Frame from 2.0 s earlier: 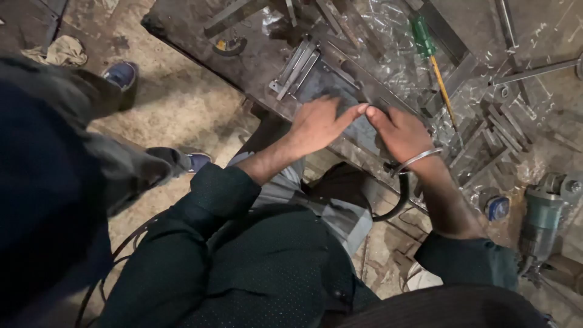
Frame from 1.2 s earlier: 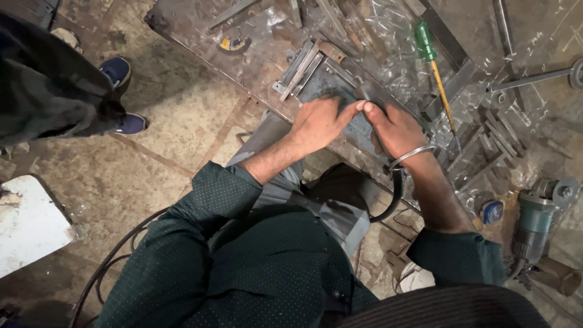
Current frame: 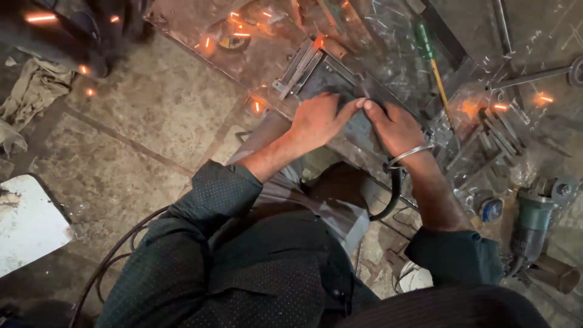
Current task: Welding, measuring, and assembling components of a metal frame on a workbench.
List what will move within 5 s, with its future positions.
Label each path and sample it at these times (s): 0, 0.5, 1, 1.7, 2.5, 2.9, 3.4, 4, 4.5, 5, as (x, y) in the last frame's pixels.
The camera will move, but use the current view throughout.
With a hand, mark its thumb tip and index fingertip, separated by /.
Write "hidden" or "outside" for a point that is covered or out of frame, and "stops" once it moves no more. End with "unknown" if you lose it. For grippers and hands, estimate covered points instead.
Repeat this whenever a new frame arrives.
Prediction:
black MIG welding torch: (368, 89) (368, 92) (367, 94) (367, 93) (434, 146) (451, 192) (456, 187) stops
left hand: (360, 105)/(333, 114) (360, 106)/(335, 114) (359, 107)/(338, 113) (360, 107)/(338, 115) (375, 129)/(350, 124) (423, 191)/(411, 173) (428, 217)/(443, 180) (428, 216)/(441, 175) (427, 216)/(443, 175) (432, 216)/(449, 176)
right hand: (367, 103)/(373, 112) (368, 106)/(375, 126) (368, 108)/(377, 118) (368, 108)/(372, 116) (431, 162)/(420, 172) (445, 206)/(431, 219) (443, 200)/(425, 214) (441, 195)/(424, 210) (440, 195)/(423, 209) (445, 195)/(422, 203)

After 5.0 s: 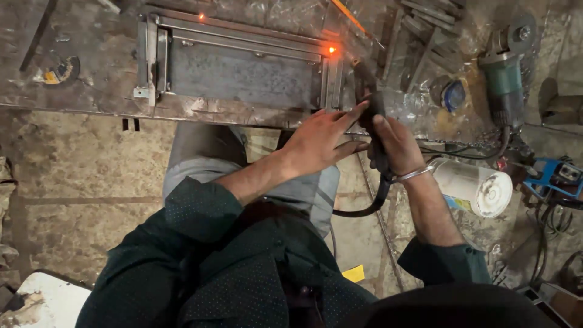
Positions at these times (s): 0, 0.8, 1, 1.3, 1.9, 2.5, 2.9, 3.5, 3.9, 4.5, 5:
black MIG welding torch: (373, 104) (372, 105) (371, 105) (371, 106) (369, 107) (370, 106) (401, 96) (439, 56) (421, 66) stops
left hand: (366, 149)/(365, 97) (362, 149)/(360, 100) (362, 149)/(361, 101) (361, 150)/(360, 101) (361, 151)/(360, 102) (362, 151)/(361, 104) (349, 151)/(347, 107) (224, 99)/(204, 76) (172, 105)/(136, 86) (163, 98)/(151, 101) (160, 76)/(142, 71)
right hand: (379, 115)/(367, 132) (376, 117)/(368, 135) (376, 118)/(364, 132) (375, 119)/(365, 135) (373, 120)/(367, 141) (376, 119)/(367, 136) (401, 105)/(395, 112) (419, 60)/(454, 62) (337, 112)/(352, 114) (331, 106)/(339, 112) (327, 104)/(333, 111)

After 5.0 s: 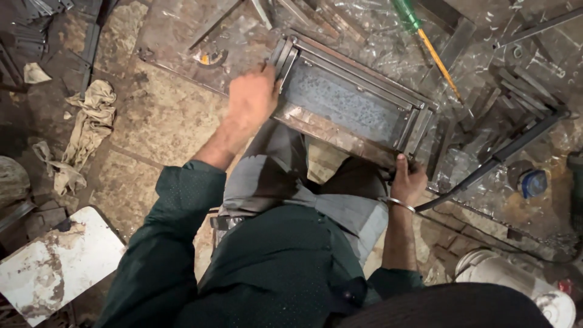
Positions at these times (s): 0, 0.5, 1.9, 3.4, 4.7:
U-shaped square-tube metal frame: (359, 75) (363, 77) (359, 73) (322, 91) (358, 50)
left hand: (280, 83)/(269, 75) (291, 79)/(277, 67) (268, 94)/(263, 96) (241, 84)/(230, 73) (367, 58)/(362, 46)
right hand: (400, 154)/(402, 163) (400, 158)/(405, 165) (400, 160)/(398, 160) (377, 146)/(387, 147) (402, 165)/(412, 157)

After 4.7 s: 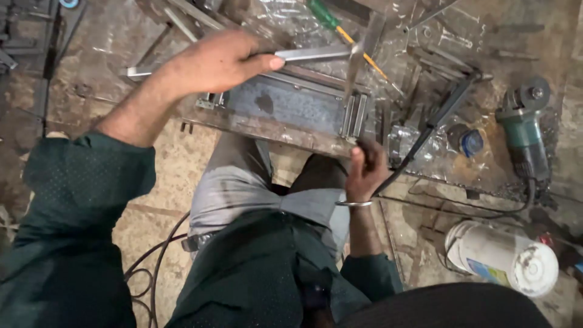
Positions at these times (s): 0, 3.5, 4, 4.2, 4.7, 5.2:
black MIG welding torch: (444, 109) (444, 109) (444, 109) (444, 109) (439, 108) (500, 186)
U-shaped square-tube metal frame: (251, 61) hidden hidden hidden (277, 63) (322, 81)
right hand: (355, 150)/(361, 141) (362, 158)/(352, 167) (356, 164)/(349, 169) (405, 148)/(412, 143) (419, 113)/(454, 116) (464, 194)/(481, 192)

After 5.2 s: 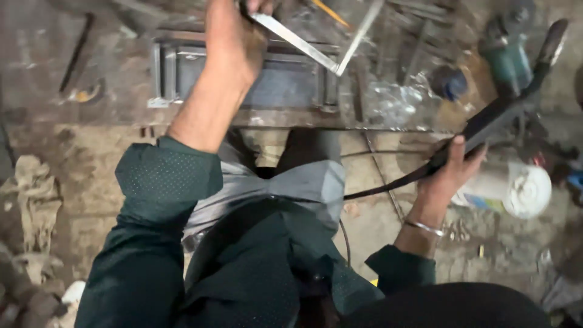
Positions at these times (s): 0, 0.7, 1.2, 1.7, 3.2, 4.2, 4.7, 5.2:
black MIG welding torch: (487, 120) (458, 206) (408, 191) (404, 186) (410, 183) (411, 183) (411, 182) (418, 182)
U-shaped square-tube metal frame: (279, 53) (339, 61) (319, 70) (313, 75) (325, 77) (325, 75) (328, 74) (321, 71)
right hand: (457, 136)/(475, 130) (419, 218)/(419, 214) (376, 203)/(369, 202) (372, 198)/(364, 203) (375, 194)/(363, 199) (376, 193)/(366, 197) (376, 193)/(365, 197) (380, 193)/(368, 187)

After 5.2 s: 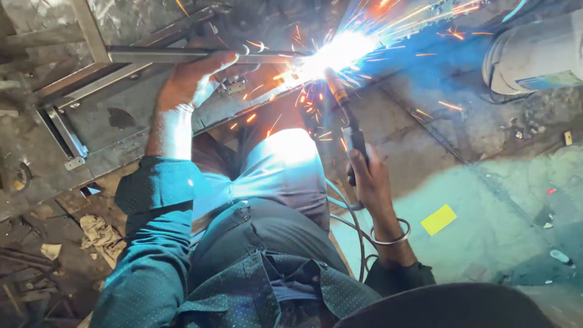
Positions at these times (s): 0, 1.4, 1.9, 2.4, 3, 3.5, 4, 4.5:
black MIG welding torch: (354, 137) (368, 133) (383, 131) (389, 125) (387, 128) (377, 98) (368, 91) (365, 87)
U-shaped square-tube metal frame: (215, 56) (216, 52) (227, 36) (239, 18) (254, 30) (211, 20) (191, 31) (190, 31)
right hand: (353, 150)/(347, 144) (368, 145)/(363, 145) (384, 144)/(374, 150) (388, 138)/(378, 144) (385, 141)/(377, 148) (379, 112)/(365, 116) (369, 105)/(358, 107) (366, 105)/(353, 102)

